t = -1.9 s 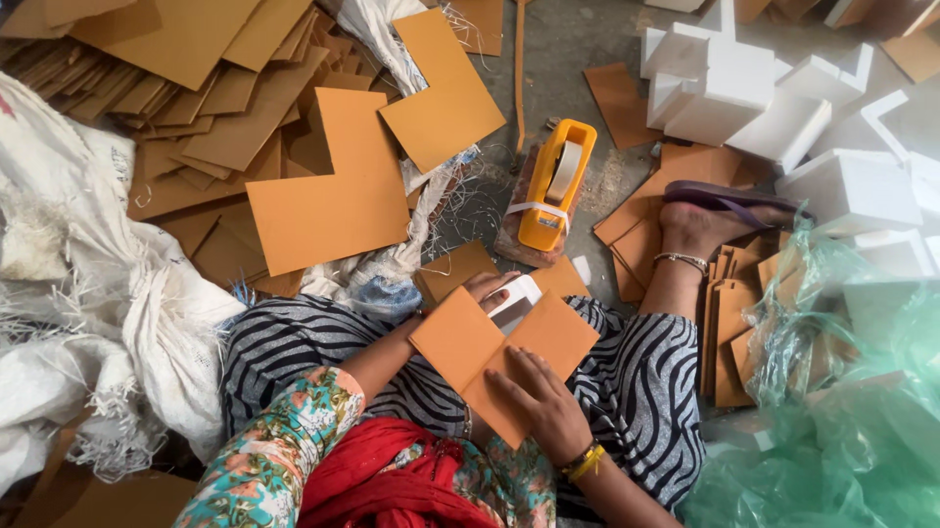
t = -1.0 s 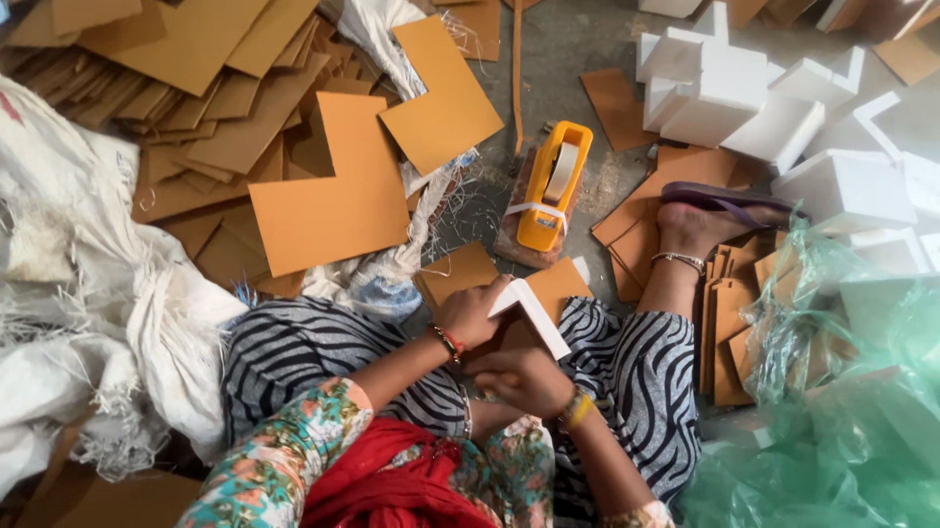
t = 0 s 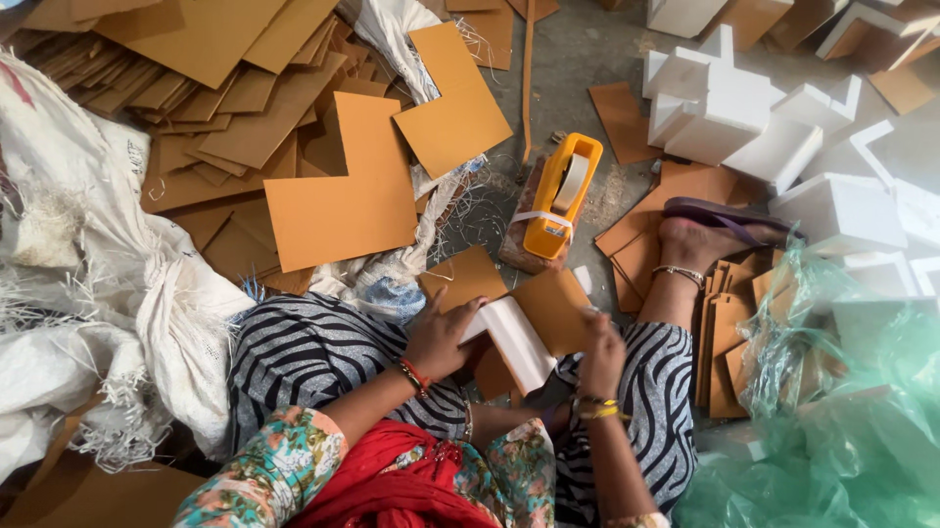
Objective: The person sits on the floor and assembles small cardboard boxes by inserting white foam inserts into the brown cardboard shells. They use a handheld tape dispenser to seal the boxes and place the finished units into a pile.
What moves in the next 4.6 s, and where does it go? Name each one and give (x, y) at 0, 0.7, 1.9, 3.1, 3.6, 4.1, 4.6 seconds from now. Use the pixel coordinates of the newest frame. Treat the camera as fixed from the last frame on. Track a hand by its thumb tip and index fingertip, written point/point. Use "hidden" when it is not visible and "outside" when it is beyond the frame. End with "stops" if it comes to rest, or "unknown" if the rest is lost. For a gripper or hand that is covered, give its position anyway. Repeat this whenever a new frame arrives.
white foam corner insert: (513, 337) (512, 302) (518, 287) (529, 290) (539, 302) (531, 323) (509, 279)
small L-shaped brown cardboard liner: (493, 373) (498, 342) (507, 329) (513, 331) (518, 333) (512, 342) (505, 325)
L-shaped brown cardboard shell: (540, 305) (530, 292) hidden hidden (543, 285) (529, 289) hidden
left hand: (475, 340)/(483, 296) (490, 301)/(503, 276) (505, 295)/(510, 267) (499, 293)/(522, 273) (506, 297)/(532, 282) (486, 309)/(514, 296) (472, 273)/(483, 267)
right hand: (597, 317)/(576, 310) (544, 295)/(534, 291) (550, 292)/(547, 281) (546, 294)/(558, 279) (567, 290)/(562, 290) (574, 311)/(570, 297) (544, 314)/(557, 292)

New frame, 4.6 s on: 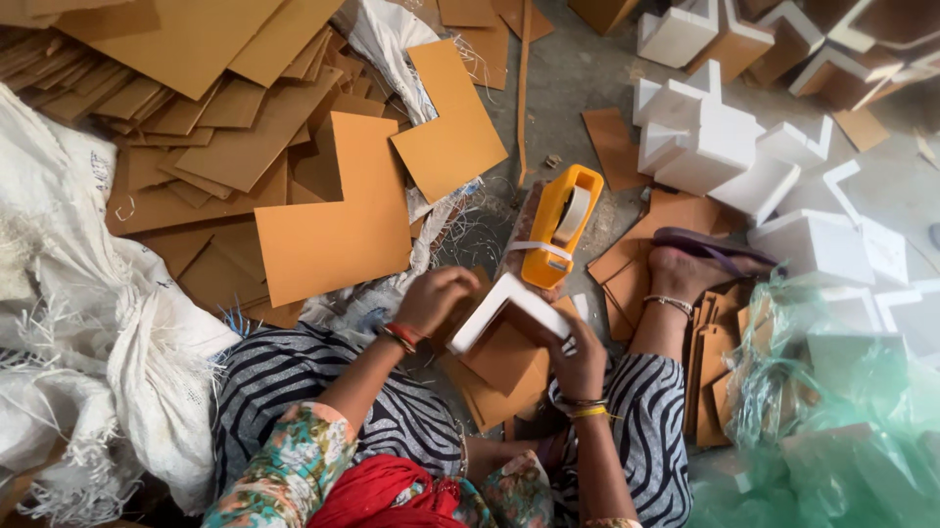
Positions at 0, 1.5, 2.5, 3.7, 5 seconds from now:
white foam corner insert: (508, 298) (538, 315) (526, 322) (518, 306) (525, 333)
left hand: (471, 291)/(482, 285) (510, 318)/(532, 300) (493, 305)/(514, 293) (511, 315)/(521, 289) (507, 323)/(536, 323)
right hand: (544, 334)/(557, 312) (564, 289)/(554, 284) (567, 319)/(544, 317) (549, 320)/(542, 332) (542, 321)/(535, 307)

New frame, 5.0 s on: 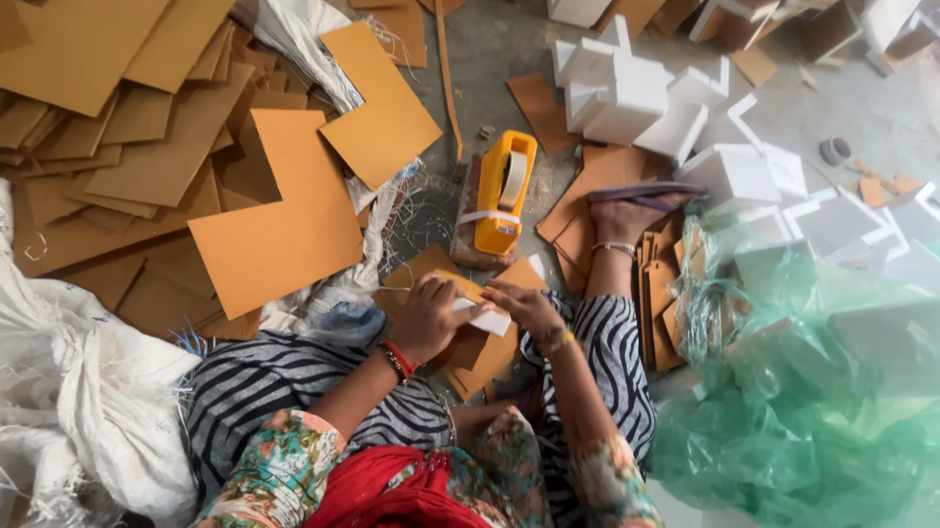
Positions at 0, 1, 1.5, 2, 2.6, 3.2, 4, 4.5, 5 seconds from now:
white foam corner insert: (485, 317) (429, 305) (461, 301) (466, 308) (503, 346) hidden hidden hidden hidden
L-shaped brown cardboard shell: (474, 292) (466, 338) (487, 339) (494, 347) (512, 401) (570, 352) hidden hidden hidden
white foam corner insert: (627, 100) (627, 100) (627, 100) (627, 100) (627, 100) (627, 100) (637, 103) (677, 94) (509, 319)
white foam corner insert: (586, 109) (586, 109) (586, 109) (586, 109) (586, 109) (586, 109) (586, 109) (627, 159) (635, 221)
left hand: (465, 309)/(493, 303) (444, 308)/(440, 279) (470, 301)/(472, 284) (486, 318)/(474, 288) (507, 408)/(514, 352) (440, 344)/(437, 320) (457, 338)/(436, 355) (450, 327)/(432, 344) (422, 315)/(415, 315)
right hand: (499, 303)/(490, 291) (523, 271)/(521, 264) (501, 285)/(504, 279) (490, 254)/(497, 259) (521, 361)/(524, 320) (686, 198)/(703, 178) (596, 129)/(585, 100) (656, 173)/(665, 170) (517, 344)/(537, 319)

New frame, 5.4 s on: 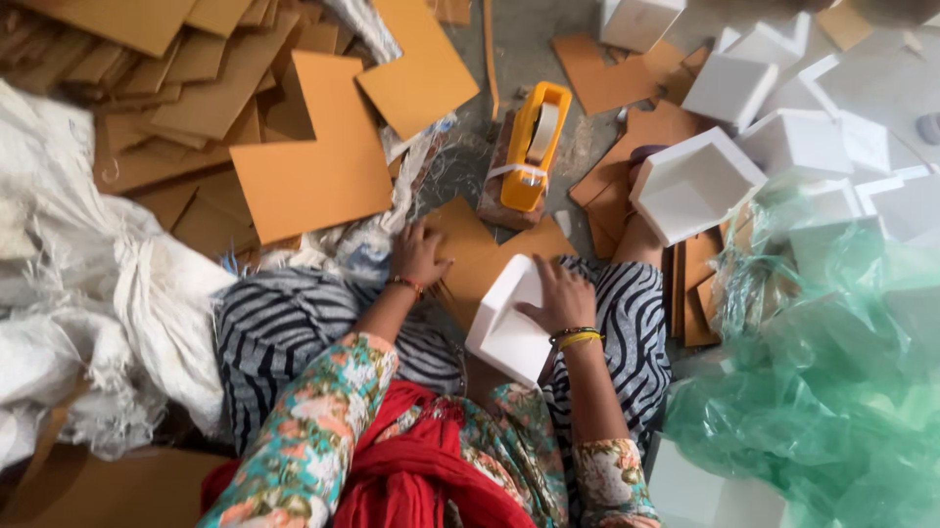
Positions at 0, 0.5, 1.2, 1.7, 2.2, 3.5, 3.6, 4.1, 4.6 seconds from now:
white foam corner insert: (513, 320) (499, 282) (504, 282) (503, 281) (537, 279) (495, 261) (490, 303) (491, 308) (493, 312)
small L-shaped brown cardboard liner: hidden hidden (697, 251) (746, 221) (486, 295) (527, 294) (575, 259) (506, 244) (506, 248)
left hand: (451, 261)/(442, 236) (469, 234)/(452, 202) (491, 265)/(495, 230) (491, 263)/(494, 228) (493, 262)/(489, 239) (493, 267)/(495, 231) (492, 270)/(494, 235) (496, 261)/(494, 234) (508, 258)/(508, 233)
right hand: (519, 297)/(536, 250) (518, 271)/(533, 233) (695, 274)/(700, 266) (760, 253)/(768, 239) (524, 326)/(534, 240) (569, 319)/(572, 297) (597, 299)/(610, 280) (509, 332)/(530, 283) (519, 294)/(499, 268)

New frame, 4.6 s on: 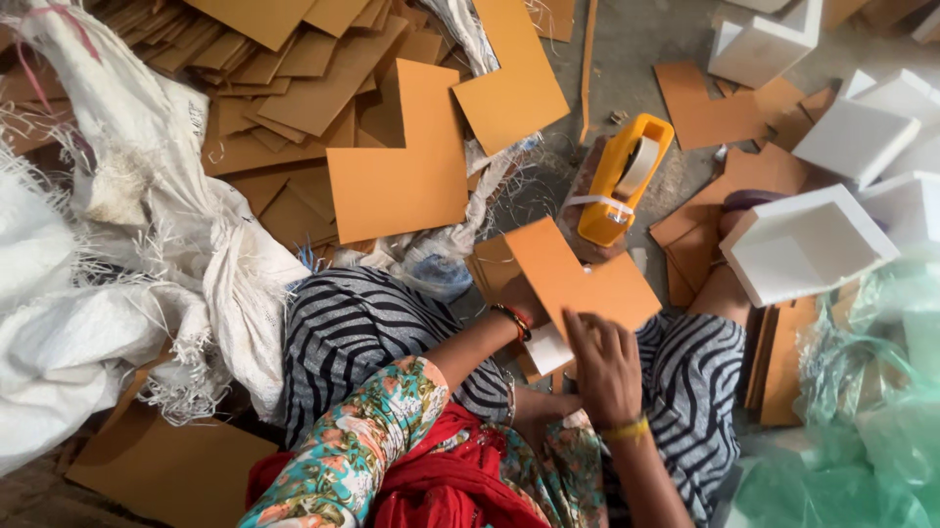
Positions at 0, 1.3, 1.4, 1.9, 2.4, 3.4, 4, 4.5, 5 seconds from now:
white foam corner insert: (548, 346) (586, 296) (586, 297) (559, 319) (543, 282) (577, 254) (579, 263) (557, 274) (550, 255)
small L-shaped brown cardboard liner: (577, 289) (564, 322) (562, 327) (543, 352) (537, 322) (560, 299) (563, 304) (553, 306) (547, 291)
L-shaped brown cardboard shell: (496, 267) (496, 267) (496, 267) (589, 288) (543, 262) hidden hidden (559, 257) hidden
left hand: (571, 293)/(575, 265) (573, 318)/(568, 255) (555, 302)/(565, 252) (524, 317)/(542, 272) (518, 296)/(515, 249) (561, 263)/(574, 233) (550, 270)/(579, 245) (532, 262)/(551, 247) (538, 245)/(544, 232)
right hand: (583, 339)/(567, 309) (528, 379)/(551, 326) (527, 373)/(547, 325) (639, 305)/(631, 306) (586, 282)/(579, 292) (599, 292)/(598, 315) (615, 243)/(609, 244) (603, 285)/(596, 270) (584, 285)/(593, 259)

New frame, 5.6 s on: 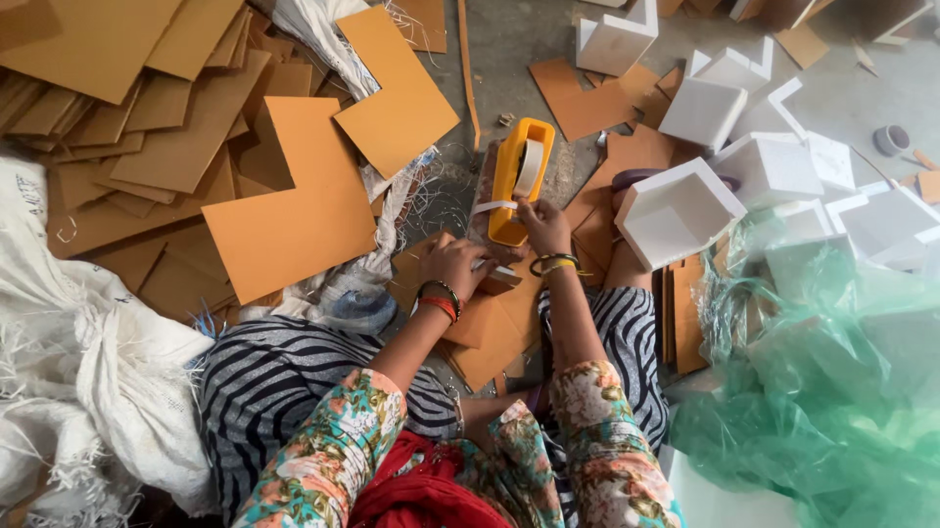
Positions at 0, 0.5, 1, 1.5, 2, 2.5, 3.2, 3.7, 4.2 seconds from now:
white foam corner insert: (496, 270) (495, 269) (498, 273) (484, 324) (448, 262) (466, 255) (499, 255) (501, 256) (504, 266)
small L-shaped brown cardboard liner: (473, 315) (474, 317) (474, 316) (466, 344) (449, 299) (465, 297) (475, 300) (476, 305) (480, 306)
left hand: (495, 264)/(487, 259) (494, 263)/(487, 261) (491, 266)/(487, 266) (481, 319)/(476, 310) (430, 259)/(423, 254) (452, 243)/(449, 231) (498, 256)/(496, 243) (500, 257)/(499, 242) (490, 276)/(504, 254)
right hand: (527, 202)/(528, 214) (496, 294)/(514, 297) (507, 247)/(502, 246) (502, 287)/(491, 276) (458, 323)/(463, 307) (505, 289)/(514, 264) (529, 228)/(528, 239) (498, 284)/(518, 273) (515, 255)/(508, 251)

